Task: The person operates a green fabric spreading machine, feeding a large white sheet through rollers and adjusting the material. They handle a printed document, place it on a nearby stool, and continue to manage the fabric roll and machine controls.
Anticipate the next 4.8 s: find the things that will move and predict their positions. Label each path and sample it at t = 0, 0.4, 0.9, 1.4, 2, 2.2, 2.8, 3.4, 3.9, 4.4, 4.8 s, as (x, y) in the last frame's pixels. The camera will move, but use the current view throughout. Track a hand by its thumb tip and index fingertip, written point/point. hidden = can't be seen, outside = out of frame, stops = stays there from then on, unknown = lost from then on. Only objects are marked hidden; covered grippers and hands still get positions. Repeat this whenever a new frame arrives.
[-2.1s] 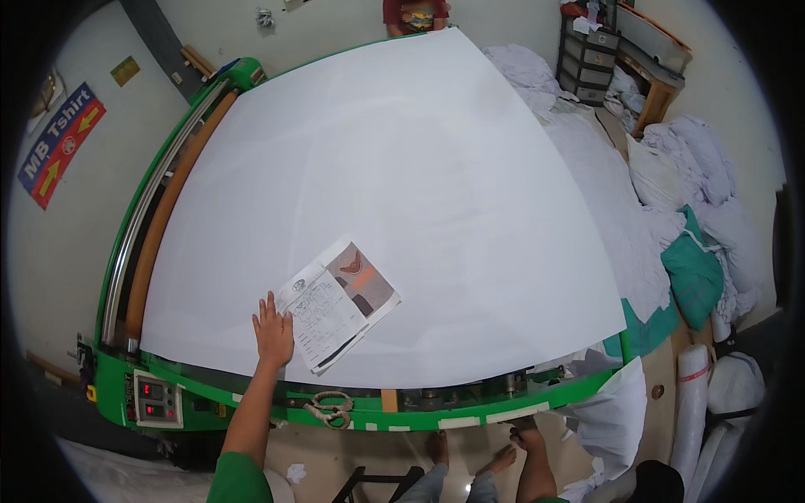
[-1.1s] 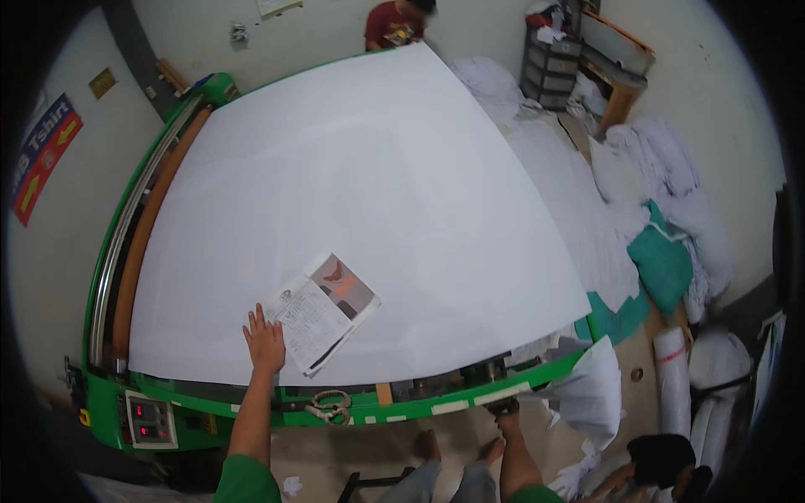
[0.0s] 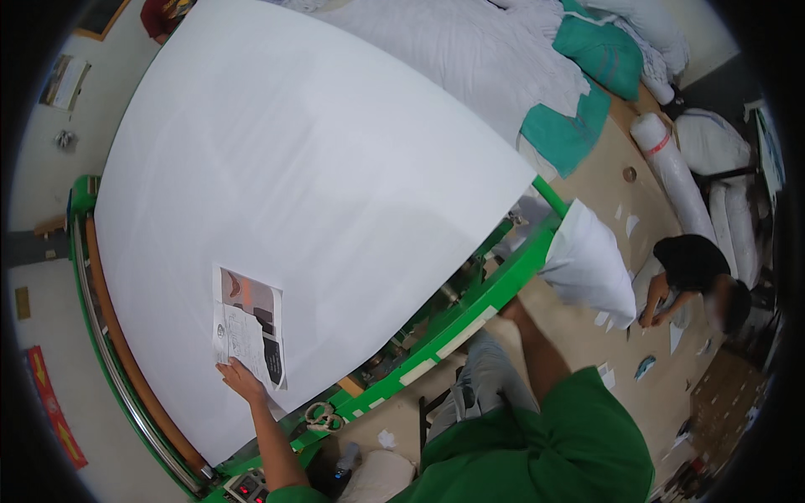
black machine adjustment knob: hidden hidden hidden hidden (507, 287) (485, 288) (479, 274) (482, 286) (476, 282) (490, 290) (504, 293)
left hand: (230, 360)/(221, 360) (244, 355)/(244, 353) (246, 351)/(233, 342) (243, 348)/(230, 339) (244, 353)/(242, 351) (232, 350)/(223, 351) (222, 350)/(214, 346) (220, 346)/(213, 344) (223, 346)/(211, 347) (230, 357)/(220, 356) (249, 344)/(233, 338)
right hand: (484, 313)/(488, 288) (482, 297)/(493, 271) (482, 294)/(497, 266) (488, 283)/(505, 255) (489, 296)/(502, 269) (478, 290)/(486, 276) (479, 260)/(480, 269) (467, 288)/(493, 272) (482, 287)/(483, 286) (495, 294)/(490, 288) (518, 280)/(503, 280)

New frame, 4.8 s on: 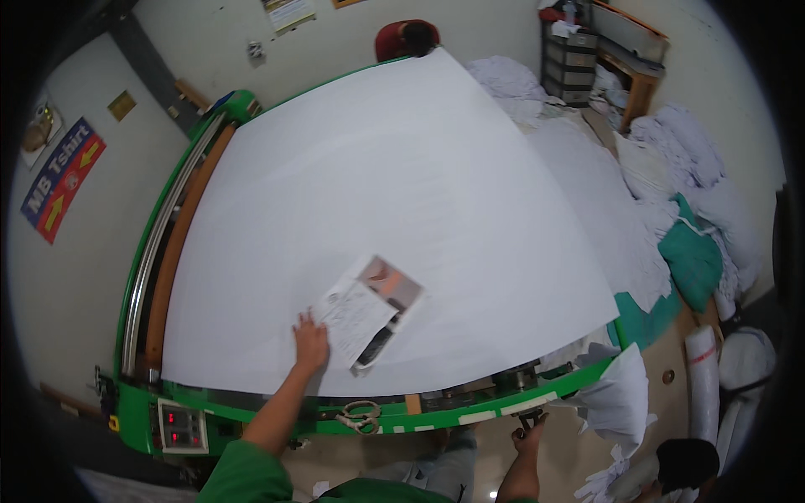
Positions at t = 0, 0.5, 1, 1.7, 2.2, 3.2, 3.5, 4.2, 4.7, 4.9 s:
printed paper document: (369, 312) (460, 301) (413, 299) (370, 296) (374, 294) (379, 301) (378, 300) (370, 335) (318, 351) (320, 353)
large white fabric sheet: (377, 233) (377, 233) (377, 233) (377, 233) (377, 233) (377, 233) (377, 233) (377, 233) (377, 233) (356, 223)
left hand: (323, 326)/(309, 312) (412, 310)/(408, 286) (364, 303)/(362, 283) (337, 326)/(334, 306) (331, 326)/(331, 308) (305, 314)/(304, 301) (304, 312)/(301, 300) (300, 344)/(298, 331) (287, 367)/(281, 361) (296, 369)/(292, 364)
right hand: (548, 413)/(534, 411) (550, 409)/(537, 406) (545, 410)/(539, 408) (543, 409)/(544, 407) (542, 414)/(543, 412) (519, 417)/(539, 408) (534, 406)/(523, 403) (472, 466)/(483, 470) (518, 414)/(511, 423) (580, 321)/(596, 314)

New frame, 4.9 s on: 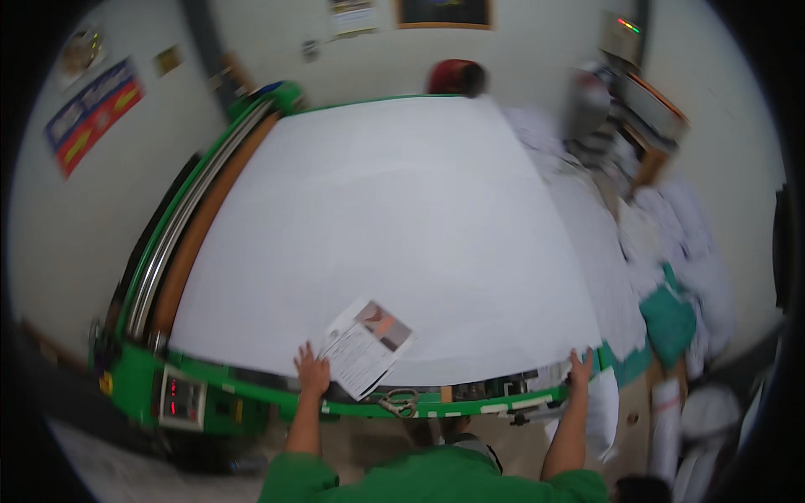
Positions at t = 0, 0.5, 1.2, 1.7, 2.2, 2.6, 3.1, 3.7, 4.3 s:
printed paper document: (366, 347) (358, 350) (344, 356) (268, 355) (242, 357) (174, 346) (163, 367) (189, 395) (284, 409)
large white fabric sheet: (390, 239) (369, 246) (354, 247) (314, 244) stops
left hand: (326, 359)/(320, 355) (326, 365)/(324, 370) (326, 355)/(324, 348) (312, 346)/(325, 340) (209, 298)/(206, 293) (209, 291)/(203, 281) (207, 304)/(198, 295) (208, 297)/(196, 290) (206, 303)/(195, 297)
right hand: (571, 349)/(583, 347) (587, 356)/(592, 350) (556, 351)/(569, 347) (333, 345)/(327, 322) (356, 358)/(360, 346) (247, 392)/(252, 388) (236, 415)/(243, 413) (262, 454)/(275, 443) (351, 434)/(361, 430)

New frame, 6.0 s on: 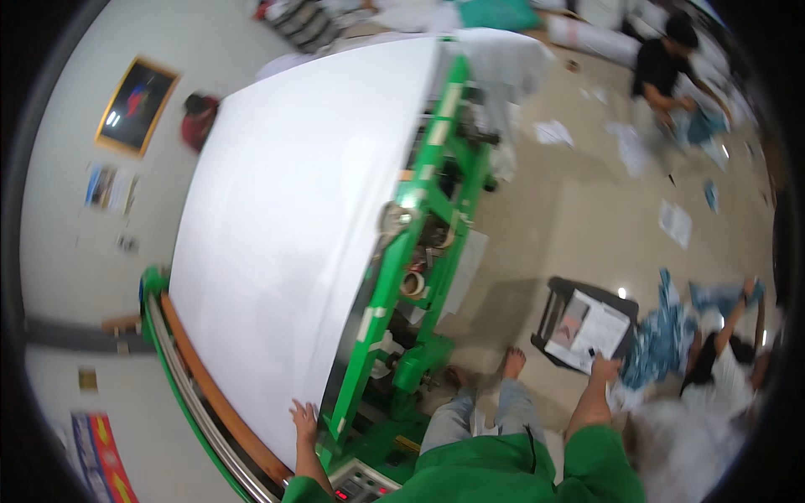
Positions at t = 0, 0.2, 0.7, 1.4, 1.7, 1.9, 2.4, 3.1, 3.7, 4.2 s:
printed paper document: (589, 332) (581, 324) (534, 332) hidden hidden hidden hidden hidden hidden hidden
large white fabric sheet: (289, 226) (289, 226) (289, 226) (289, 226) (297, 259) (294, 265) (291, 269) (286, 269) (287, 270) (296, 258)
left hand: (309, 405)/(293, 401) (325, 398)/(304, 396) (325, 390)/(310, 394) (314, 336)/(294, 357) (326, 342)/(304, 363) (336, 352)/(314, 369) (338, 360)/(321, 373) stops
right hand: (596, 351)/(618, 359) (584, 317)/(605, 309) (455, 201)/(466, 198) (419, 84)/(437, 70) (454, 82)/(457, 76) (450, 85)/(456, 80) (434, 88)/(442, 81) (421, 87)/(433, 80) (424, 84)/(432, 77) (448, 78)/(459, 74)

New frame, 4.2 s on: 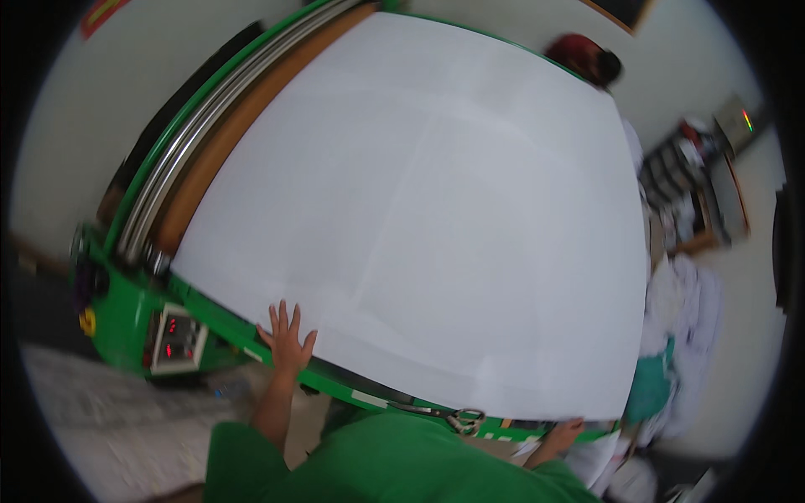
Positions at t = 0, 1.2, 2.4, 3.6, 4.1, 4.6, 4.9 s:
large white fabric sheet: (428, 214) (453, 212) (433, 201) (390, 195) stops
left hand: (314, 333)/(296, 307) (309, 330)/(289, 305) (316, 339)/(294, 310) (285, 277)/(274, 257) (247, 244)/(239, 220) (241, 254)/(233, 230) (236, 259)/(228, 236)
right hand: (579, 418)/(580, 422) (575, 413)/(578, 422) (577, 412)/(577, 423) (540, 455)/(546, 458) (350, 493)/(356, 497) (378, 443)/(398, 444) (391, 397)/(406, 398)

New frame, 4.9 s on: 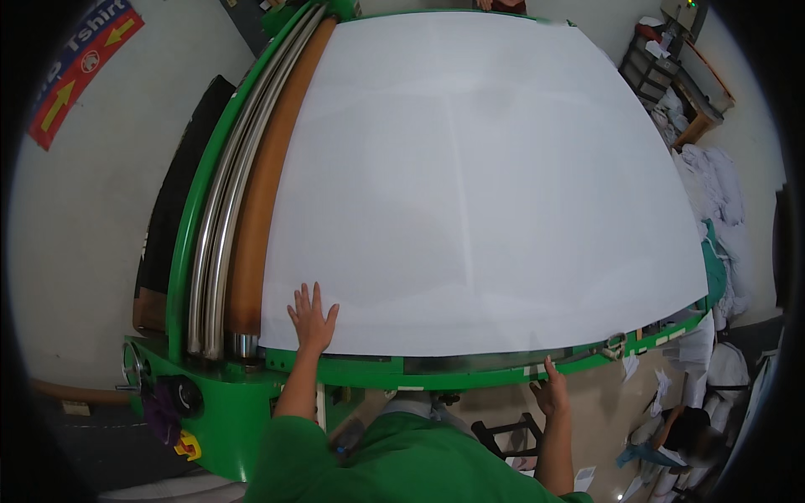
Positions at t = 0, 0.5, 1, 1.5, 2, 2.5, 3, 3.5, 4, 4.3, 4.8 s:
left hand: (333, 304)/(312, 285) (299, 260)/(280, 245) (299, 276)/(278, 262) (304, 296)/(280, 282) unknown
right hand: (547, 360)/(549, 358) (548, 360)/(543, 367) (549, 367)/(540, 376) (548, 364)/(535, 377) (550, 361)/(538, 370) (551, 358)/(538, 368) (554, 356)/(542, 368) (546, 365)/(535, 370) stops

